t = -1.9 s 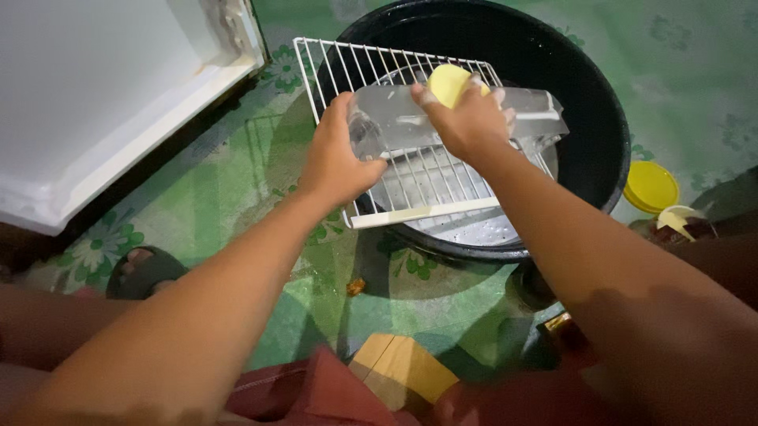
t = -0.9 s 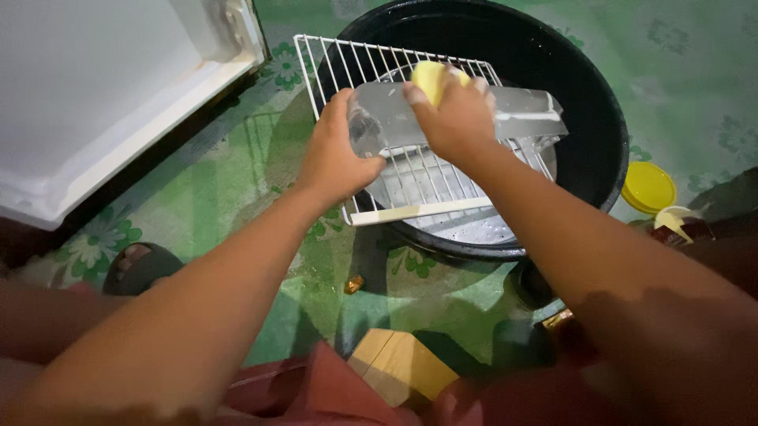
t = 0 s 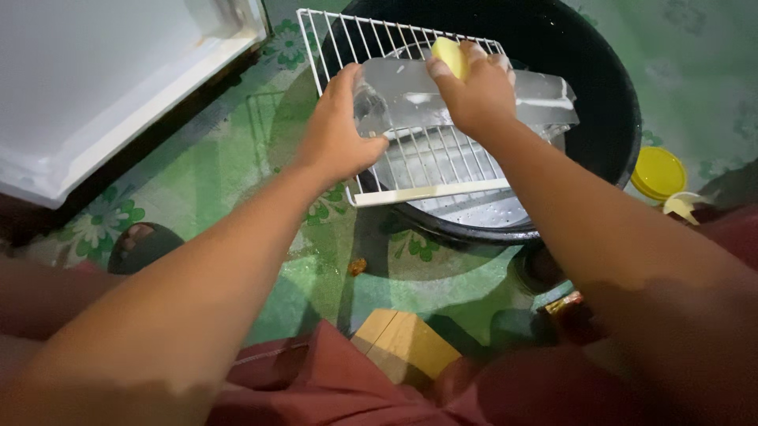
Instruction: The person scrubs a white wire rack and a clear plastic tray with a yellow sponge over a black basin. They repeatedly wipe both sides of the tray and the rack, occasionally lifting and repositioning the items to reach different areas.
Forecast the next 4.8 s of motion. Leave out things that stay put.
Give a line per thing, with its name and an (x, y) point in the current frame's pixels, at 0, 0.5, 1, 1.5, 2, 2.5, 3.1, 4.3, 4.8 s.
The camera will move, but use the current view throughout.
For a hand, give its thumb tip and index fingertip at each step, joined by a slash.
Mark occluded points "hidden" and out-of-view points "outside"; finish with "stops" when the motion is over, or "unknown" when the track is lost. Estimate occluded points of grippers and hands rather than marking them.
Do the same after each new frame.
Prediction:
yellow round sponge: (449, 57) (428, 56) (479, 64) (454, 57) (507, 71) (532, 86) (538, 113) (375, 35) (464, 69)
clear plastic tray: (456, 97) (454, 96) (453, 93) (446, 90) (451, 88) (421, 71) (395, 71) (461, 98) (435, 96)
white wire rack: (420, 108) (420, 108) (420, 108) (420, 108) (412, 101) (403, 90) (392, 92) (395, 95) (399, 88)
left hand: (381, 137)/(353, 62) (379, 135)/(351, 63) (369, 130)/(343, 59) (364, 125)/(339, 54) (360, 122)/(335, 51) (309, 79)/(291, 14) (264, 61)/outside (341, 86)/(322, 30) (342, 106)/(308, 49)
right hand: (431, 67)/(464, 46) (414, 63)/(447, 43) (468, 73)/(492, 55) (457, 78)/(464, 49) (503, 94)/(517, 88) (528, 105)/(539, 94) (547, 111)/(543, 113) (390, 62)/(386, 33) (470, 78)/(472, 74)

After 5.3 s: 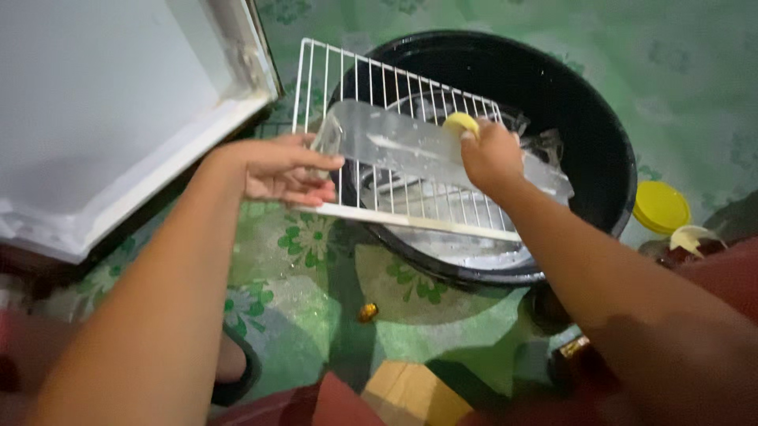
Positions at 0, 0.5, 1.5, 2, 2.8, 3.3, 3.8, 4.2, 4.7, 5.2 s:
yellow round sponge: (462, 125) (462, 123) (352, 97) (426, 109) (473, 141) (384, 114) (396, 110) (460, 129) (438, 129) (404, 119)
clear plastic tray: (436, 154) (438, 151) (436, 179) (429, 180) (433, 184) (425, 182) (435, 185) (445, 186) (437, 183) (423, 183)
left hand: (340, 163)/(323, 145) (316, 124)/(311, 147) (307, 114)/(315, 134) (309, 113)/(316, 129) (307, 116)/(312, 134) (305, 117)/(314, 135) (315, 122)/(341, 154) (319, 134)/(333, 158) (328, 117)/(329, 147) (332, 116)/(327, 149)
right hand: (466, 134)/(469, 131) (465, 131)/(466, 128) (360, 104)/(361, 106) (429, 118)/(447, 130) (481, 153)/(498, 163) (403, 129)/(403, 130) (412, 128)/(419, 135) (466, 147)/(480, 142) (453, 141)/(445, 126) (419, 128)/(417, 123)

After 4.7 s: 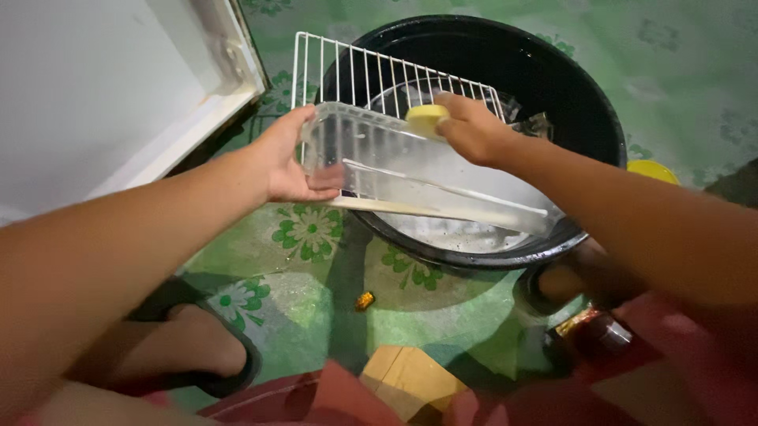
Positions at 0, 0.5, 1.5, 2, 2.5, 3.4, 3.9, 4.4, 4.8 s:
yellow round sponge: (428, 118) (392, 109) (447, 119) (417, 106) (427, 111) (479, 124) (386, 99) (491, 130) (379, 101)
left hand: (316, 111)/(320, 141) (320, 110)/(318, 144) (326, 114)/(329, 136) (326, 113)/(329, 135) (323, 117)/(328, 133) (317, 120)/(331, 132) (333, 97)/(331, 139) (338, 109)/(338, 135) (340, 112)/(341, 138)
right hand: (443, 129)/(434, 115) (408, 118)/(406, 113) (460, 124)/(449, 108) (431, 117)/(428, 113) (435, 120)/(438, 121) (481, 133)/(487, 133) (401, 114)/(398, 106) (494, 136)/(502, 136) (394, 113)/(387, 98)

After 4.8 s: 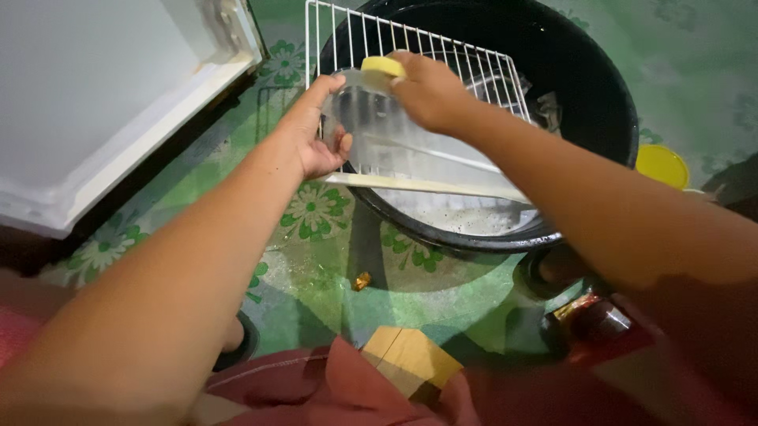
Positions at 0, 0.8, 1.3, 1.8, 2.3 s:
yellow round sponge: (383, 69) (424, 79) (477, 91) (440, 79) (455, 86)
right hand: (398, 82)/(392, 67) (433, 94)/(432, 82) (483, 106)/(488, 106) (447, 93)/(454, 88) (466, 96)/(470, 97)

